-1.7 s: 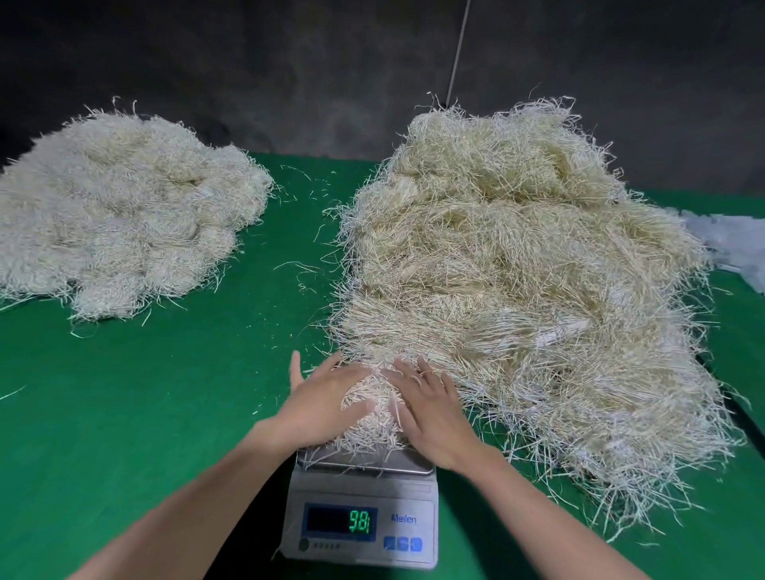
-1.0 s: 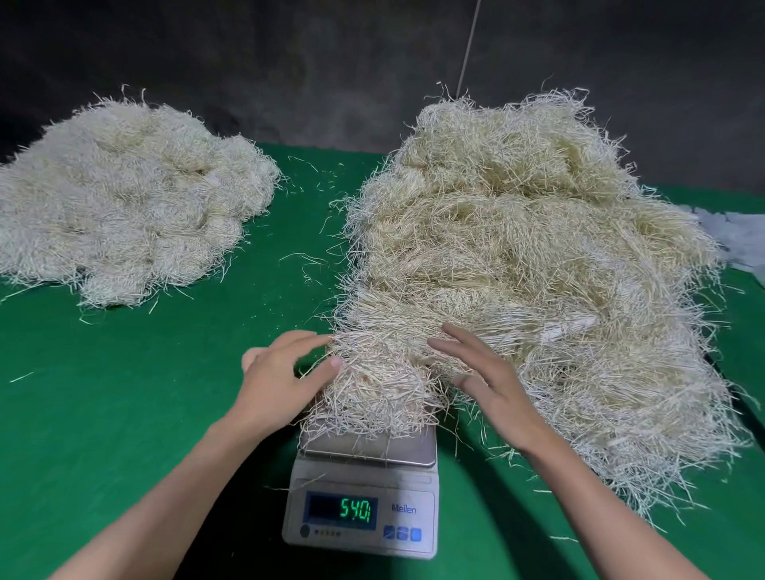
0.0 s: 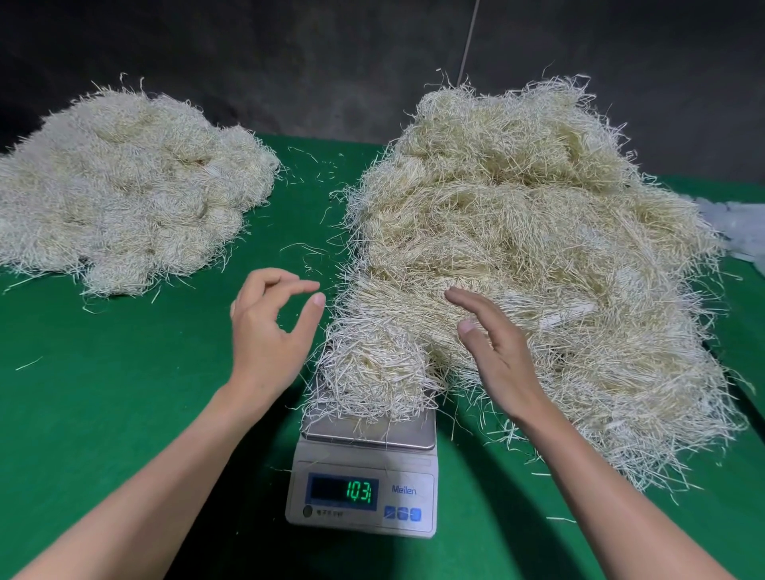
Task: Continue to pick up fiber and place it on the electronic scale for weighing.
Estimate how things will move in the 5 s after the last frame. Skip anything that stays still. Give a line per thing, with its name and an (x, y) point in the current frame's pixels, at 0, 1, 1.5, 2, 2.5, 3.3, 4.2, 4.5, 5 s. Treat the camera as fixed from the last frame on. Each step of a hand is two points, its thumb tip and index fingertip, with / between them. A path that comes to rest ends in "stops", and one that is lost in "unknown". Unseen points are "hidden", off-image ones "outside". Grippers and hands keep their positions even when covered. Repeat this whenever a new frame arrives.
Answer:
bundle of pale fiber: (373, 372) (361, 390) (355, 302) (407, 297) (402, 310) (409, 280) (405, 308) (440, 273) (392, 288)
left hand: (320, 294)/(322, 287) (361, 361)/(357, 335) (345, 252)/(354, 269) (404, 284)/(414, 285) (401, 265)/(409, 267) (399, 239)/(411, 278) (398, 251)/(382, 266) (427, 234)/(411, 241) (392, 262)/(401, 271)
right hand: (462, 315)/(446, 288) (367, 423)/(364, 338) (362, 338)/(341, 267) (407, 245)/(408, 242) (410, 277)/(404, 287) (427, 260)/(414, 261) (426, 248)/(445, 225) (467, 223)/(459, 227) (422, 275)/(406, 296)

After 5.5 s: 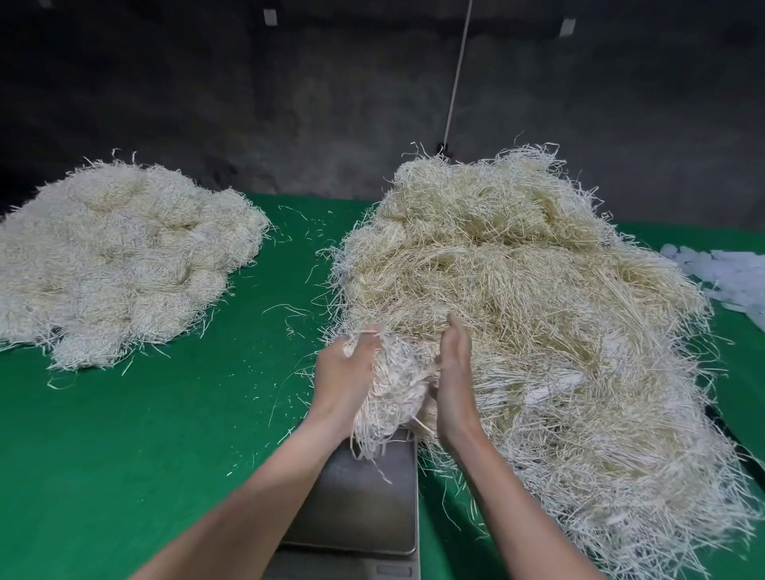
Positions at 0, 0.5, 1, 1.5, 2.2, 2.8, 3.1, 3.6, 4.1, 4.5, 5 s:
bundle of pale fiber: (390, 387) (365, 366) (381, 391) (383, 399) (375, 369) (392, 368) (375, 369) (382, 395) (413, 378) (392, 422) (362, 390)
left hand: (376, 328)/(366, 339) (351, 331)/(371, 348) (359, 342)/(378, 363) (384, 327)/(394, 323) (362, 317)/(380, 332) (334, 327)/(365, 340) (349, 333)/(367, 363) (354, 338)/(355, 378) (399, 338)/(415, 353) (385, 339)/(393, 364) (313, 346)/(338, 352)
right hand: (434, 324)/(434, 307) (386, 345)/(377, 357) (405, 346)/(388, 360) (367, 323)/(366, 310) (393, 356)/(380, 383) (424, 308)/(433, 316) (393, 347)/(381, 371) (411, 363)/(412, 348) (412, 347)/(410, 353) (402, 358)/(394, 366) (383, 341)/(385, 350)

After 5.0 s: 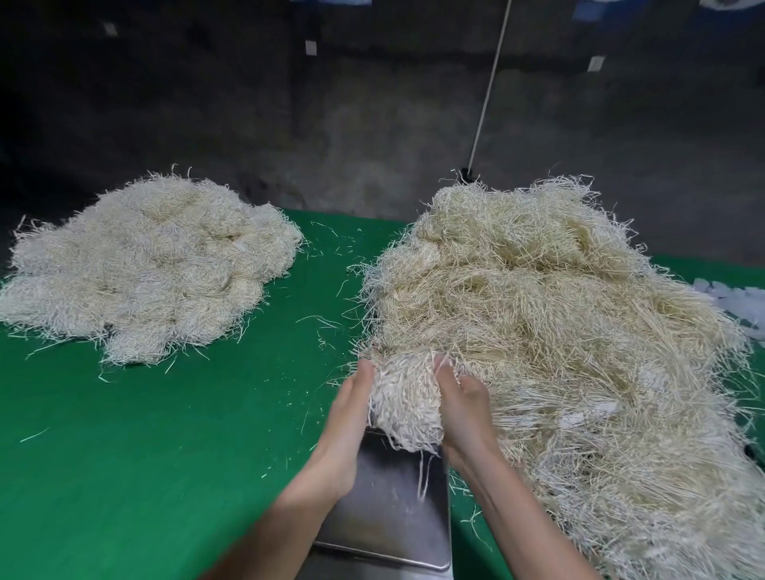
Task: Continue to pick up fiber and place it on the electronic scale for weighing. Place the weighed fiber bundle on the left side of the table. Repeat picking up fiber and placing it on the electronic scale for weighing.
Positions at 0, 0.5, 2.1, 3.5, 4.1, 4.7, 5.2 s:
bundle of pale fiber: (406, 401) (363, 390) hidden hidden hidden hidden hidden
bundle of pale fiber: hidden hidden hidden hidden (566, 346) (546, 354) (521, 353)
left hand: (367, 355)/(382, 364) (353, 340)/(350, 358) unknown
right hand: (428, 355)/(426, 364) (354, 361)/(369, 344) unknown

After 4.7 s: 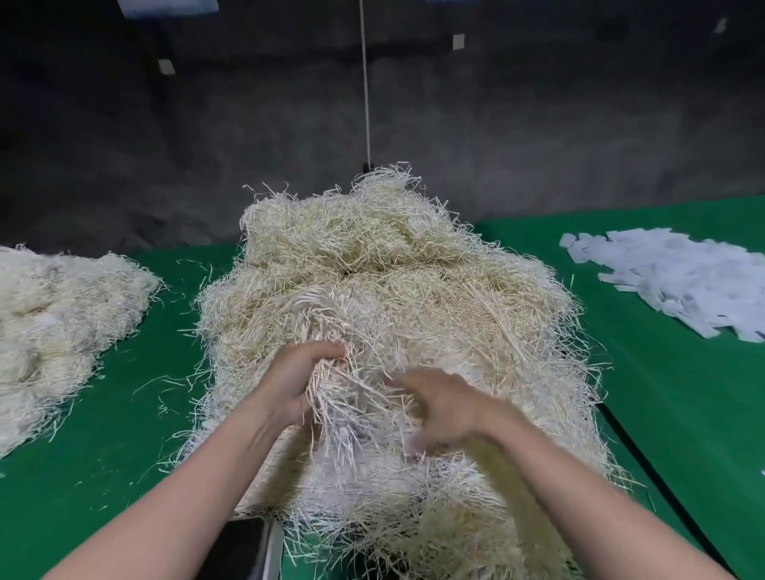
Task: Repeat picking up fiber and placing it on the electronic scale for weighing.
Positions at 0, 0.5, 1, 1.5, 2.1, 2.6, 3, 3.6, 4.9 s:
bundle of pale fiber: (338, 385) (303, 395) (322, 384) (358, 397) (373, 388) (367, 384) (375, 399) (349, 392) (328, 259)
left hand: (351, 352)/(344, 343) (317, 361)/(319, 353) (325, 357)/(327, 350) (381, 412)/(358, 384) (353, 332)/(347, 321) (333, 352)/(325, 341) (383, 384)/(360, 361) (344, 354)/(342, 351) (344, 242)/(352, 242)
right hand: (414, 442)/(384, 383) (423, 377)/(414, 367) (353, 374)/(349, 367) (386, 378)/(358, 336) (429, 390)/(439, 363) (451, 320)/(456, 311) (408, 343)/(423, 324) (357, 431)/(368, 339) (339, 380)/(337, 377)

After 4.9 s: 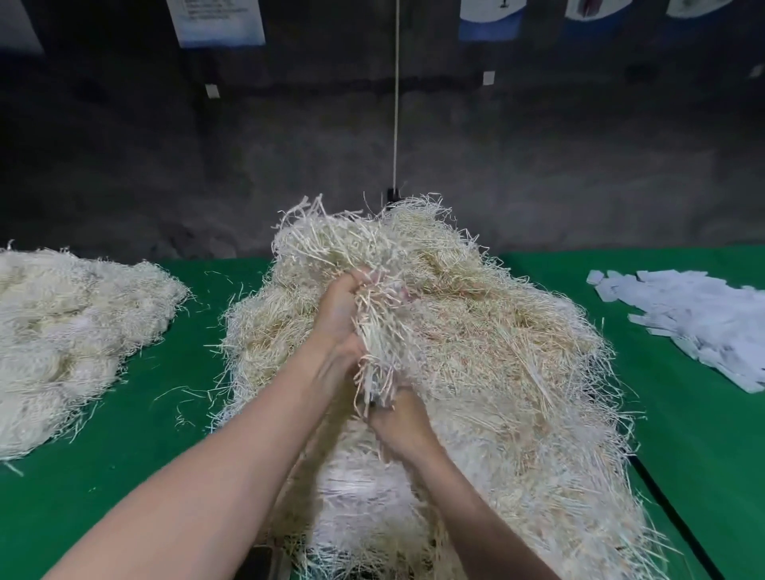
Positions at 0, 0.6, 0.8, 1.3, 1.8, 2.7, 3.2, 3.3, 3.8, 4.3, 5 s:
bundle of pale fiber: (361, 287) (368, 361) (354, 348) (353, 341) (320, 253) (315, 407) (246, 312) (235, 291) (235, 384) (167, 544) outside
left hand: (378, 272)/(386, 272) (324, 350)/(329, 359) (308, 356)/(319, 362) (338, 308)/(359, 320) (332, 230)/(355, 236) (367, 401)/(347, 371) (273, 302)/(286, 296) (263, 275)/(282, 274) (275, 361)/(280, 355) (209, 523)/(228, 429) outside/(166, 547)
right hand: (360, 409)/(358, 405) (423, 419)/(412, 410) (456, 457)/(440, 430) (446, 455)/(438, 421) (436, 494)/(434, 456) (370, 347)/(359, 349) (318, 465)/(325, 485) (388, 469)/(398, 491) (403, 411)/(389, 412) (199, 499)/(212, 428) outside/(226, 551)

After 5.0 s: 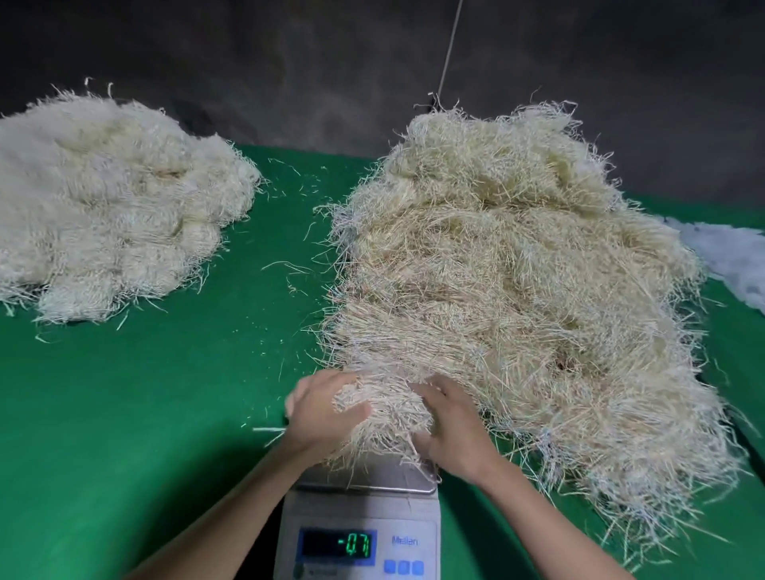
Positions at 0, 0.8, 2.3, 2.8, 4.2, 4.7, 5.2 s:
bundle of pale fiber: (380, 419) (367, 431) (376, 432) (370, 432) (446, 355) (440, 312) (464, 340)
left hand: (365, 396)/(357, 367) (338, 376)/(345, 358) (329, 349)/(336, 346) (369, 474)/(346, 366) (413, 255)/(417, 273) (402, 262)/(430, 282) (443, 281)/(432, 303)
right hand: (411, 431)/(407, 375) (424, 434)/(415, 376) (452, 389)/(447, 361) (397, 456)/(369, 362) (440, 271)/(448, 254) (437, 294)/(441, 285) (483, 280)/(475, 313)

